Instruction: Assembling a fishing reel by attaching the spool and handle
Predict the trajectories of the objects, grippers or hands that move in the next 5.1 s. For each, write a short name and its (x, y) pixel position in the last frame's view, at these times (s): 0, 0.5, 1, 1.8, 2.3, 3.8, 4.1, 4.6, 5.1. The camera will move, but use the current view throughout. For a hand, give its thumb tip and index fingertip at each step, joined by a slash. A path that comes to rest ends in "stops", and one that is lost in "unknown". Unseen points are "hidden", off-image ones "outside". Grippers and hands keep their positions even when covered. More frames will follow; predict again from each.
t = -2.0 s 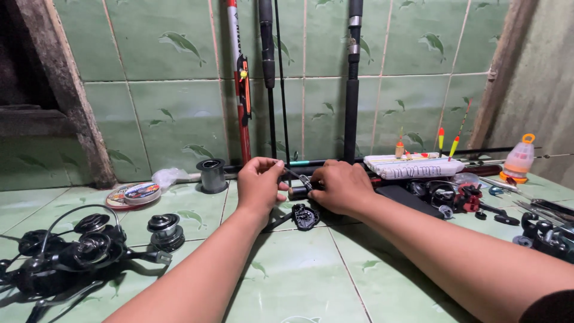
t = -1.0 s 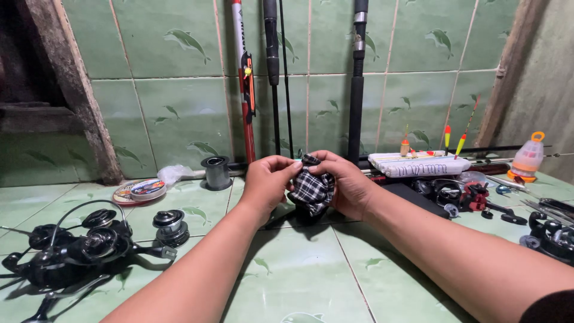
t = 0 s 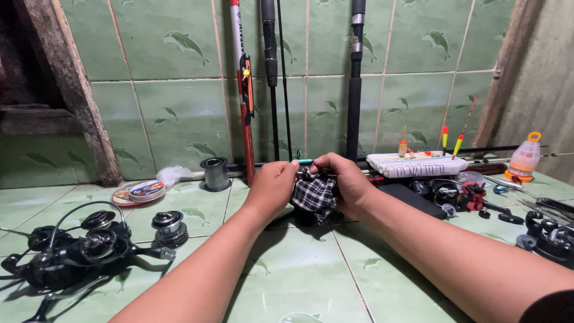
thin metal reel shaft: (305, 172) hidden hidden hidden (291, 156) (516, 245) (503, 245) (482, 245) (482, 245)
black and white plaid cloth: (315, 193) (316, 192) (320, 192) (331, 172) (315, 173) stops
left hand: (295, 164)/(296, 185) (300, 168)/(300, 186) (306, 169)/(306, 182) (262, 155)/(269, 178) (269, 153)/(278, 175) (493, 238)/(487, 235) (493, 244)/(490, 245) (500, 247)/(488, 248) (414, 211)/(411, 210)
right hand: (316, 161)/(309, 170) (323, 160)/(317, 171) (326, 155)/(323, 169) (349, 138)/(340, 155) (326, 154)/(329, 154) (484, 211)/(473, 206) (497, 217)/(487, 216) (495, 217)/(482, 214) (374, 175)/(377, 181)

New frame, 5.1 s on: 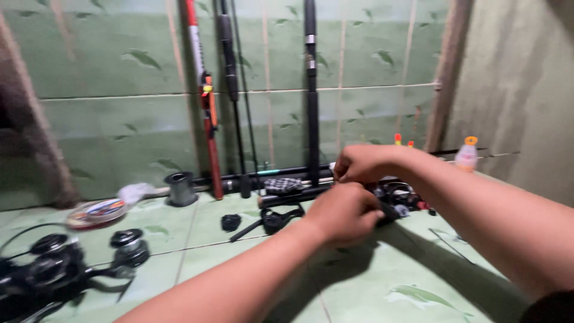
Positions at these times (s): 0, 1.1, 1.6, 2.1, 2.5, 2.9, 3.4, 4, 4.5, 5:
black reel body: (274, 221) (259, 216) (259, 206) (261, 202) (257, 212) (256, 212) (264, 206) (255, 204) (258, 201) (263, 195)
black reel side cover: (231, 222) (224, 209) (233, 201) (226, 202) (235, 206) (243, 210) (253, 214) (248, 201) (252, 198) (255, 209)
left hand: (376, 218)/(375, 217) (233, 216)/(231, 215) (242, 207)/(248, 197) (228, 203)/(242, 192) (245, 197)/(248, 216) (242, 198)/(246, 215) (257, 202)/(260, 210) (236, 200)/(240, 208) (241, 195)/(249, 205) (243, 198)/(254, 205)
right hand: (341, 184)/(344, 190) (276, 227)/(275, 219) (273, 225)/(275, 217) (274, 220)/(275, 211) (272, 225)/(272, 217) (272, 225)/(271, 219) (276, 211)/(268, 200) (269, 203)/(268, 205) (269, 212)/(267, 208) (269, 207)/(275, 204)

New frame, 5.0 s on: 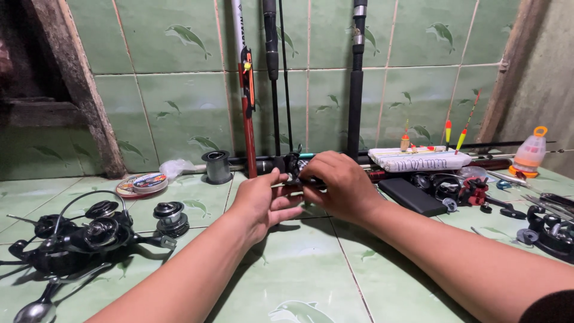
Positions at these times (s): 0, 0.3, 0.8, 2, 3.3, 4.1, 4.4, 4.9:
black reel body: (294, 169) (293, 187) (301, 184) (288, 174) stops
left hand: (274, 170)/(284, 179) (269, 176)/(273, 187) (283, 190)/(279, 188) (286, 182)/(277, 163) (292, 179)/(282, 160) (271, 166)/(281, 155) (274, 166)/(285, 157) (274, 166)/(287, 153)
right hand: (299, 179)/(305, 177) (327, 176)/(328, 171) (314, 188)/(305, 174) (305, 178)/(299, 166) (295, 189)/(298, 168) (295, 186)/(283, 176) (291, 188)/(285, 179) (290, 185)/(286, 176)

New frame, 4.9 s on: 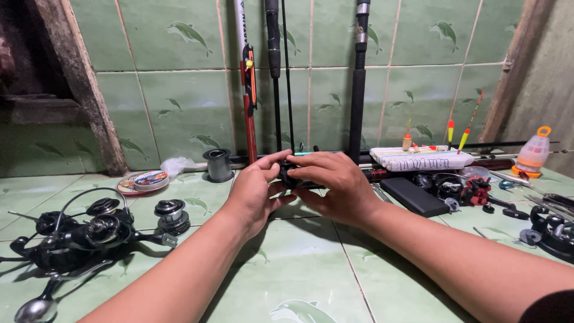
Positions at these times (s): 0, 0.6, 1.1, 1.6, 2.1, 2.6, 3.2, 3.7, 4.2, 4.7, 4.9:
black reel body: (290, 174) (289, 173) (290, 174) (296, 171) (300, 168) (300, 168) (296, 166) (295, 168) (297, 168) (300, 164) (300, 163)
black reel side cover: (285, 172) (285, 172) (285, 173) (290, 170) (297, 166) (297, 168) (292, 165) (293, 167) (294, 168) (299, 164) (297, 162)
left hand: (276, 164)/(289, 152) (277, 163)/(288, 149) (279, 166)/(288, 150) (289, 177)/(286, 152) (295, 176)/(294, 157) (292, 177)/(292, 166) (283, 166)/(285, 160) (287, 170)/(285, 165) (290, 170)/(291, 161) (299, 170)/(293, 159) (295, 178)/(291, 157)
right hand: (292, 184)/(289, 175) (293, 182)/(289, 174) (294, 179)/(287, 175) (303, 174)/(302, 158) (301, 183)/(297, 155) (297, 180)/(296, 161) (301, 178)/(296, 173) (303, 178)/(304, 189) (306, 181)/(305, 190) (307, 177)/(313, 189) (312, 169)/(314, 188)

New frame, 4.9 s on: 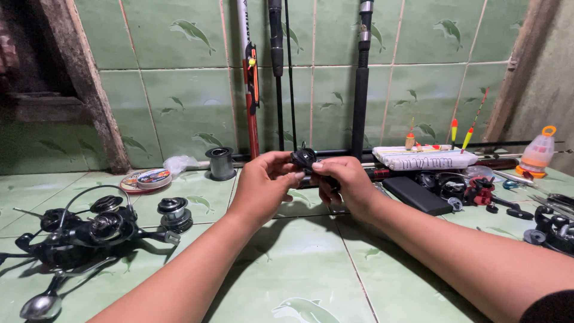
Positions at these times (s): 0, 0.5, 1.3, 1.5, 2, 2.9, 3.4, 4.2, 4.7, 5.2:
left hand: (300, 175)/(296, 154) (302, 174)/(305, 158) (301, 178)/(300, 151) (294, 166)/(284, 151) (299, 173)/(296, 163) (294, 174)/(299, 164) (296, 173)/(297, 163) (296, 176)/(296, 170) (299, 174)/(303, 167) (298, 171)/(300, 164)
right hand: (317, 167)/(319, 186) (315, 168)/(312, 191) (312, 171)/(309, 184) (309, 174)/(309, 178) (307, 183)/(305, 177) (308, 183)/(323, 197) (305, 177)/(324, 194) (308, 174)/(321, 194) stops

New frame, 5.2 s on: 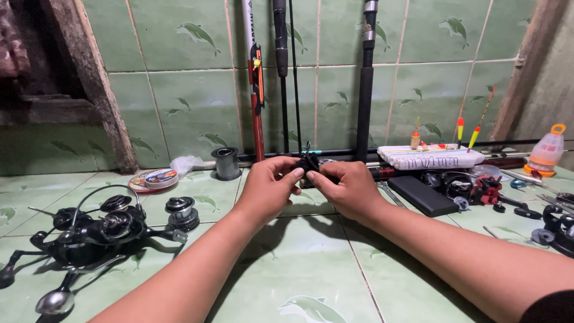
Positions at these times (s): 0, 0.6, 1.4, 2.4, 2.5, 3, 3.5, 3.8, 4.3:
black reel body: (309, 165) (305, 161) (298, 161) (408, 165) (448, 162) outside outside outside outside
black reel side cover: (306, 164) (302, 160) (294, 161) (404, 162) (445, 160) outside outside outside outside
left hand: (301, 171)/(303, 163) (292, 165)/(298, 155) (287, 168)/(285, 161) (401, 182)/(390, 158) (436, 178)/(420, 150) (563, 224)/(552, 207) (505, 220)/(505, 221) (508, 224)/(505, 223) (485, 200)/(484, 202)
right hand: (313, 172)/(327, 192) (310, 172)/(307, 179) (321, 160)/(319, 158) (440, 162)/(440, 156) (478, 156)/(476, 150) outside outside outside outside

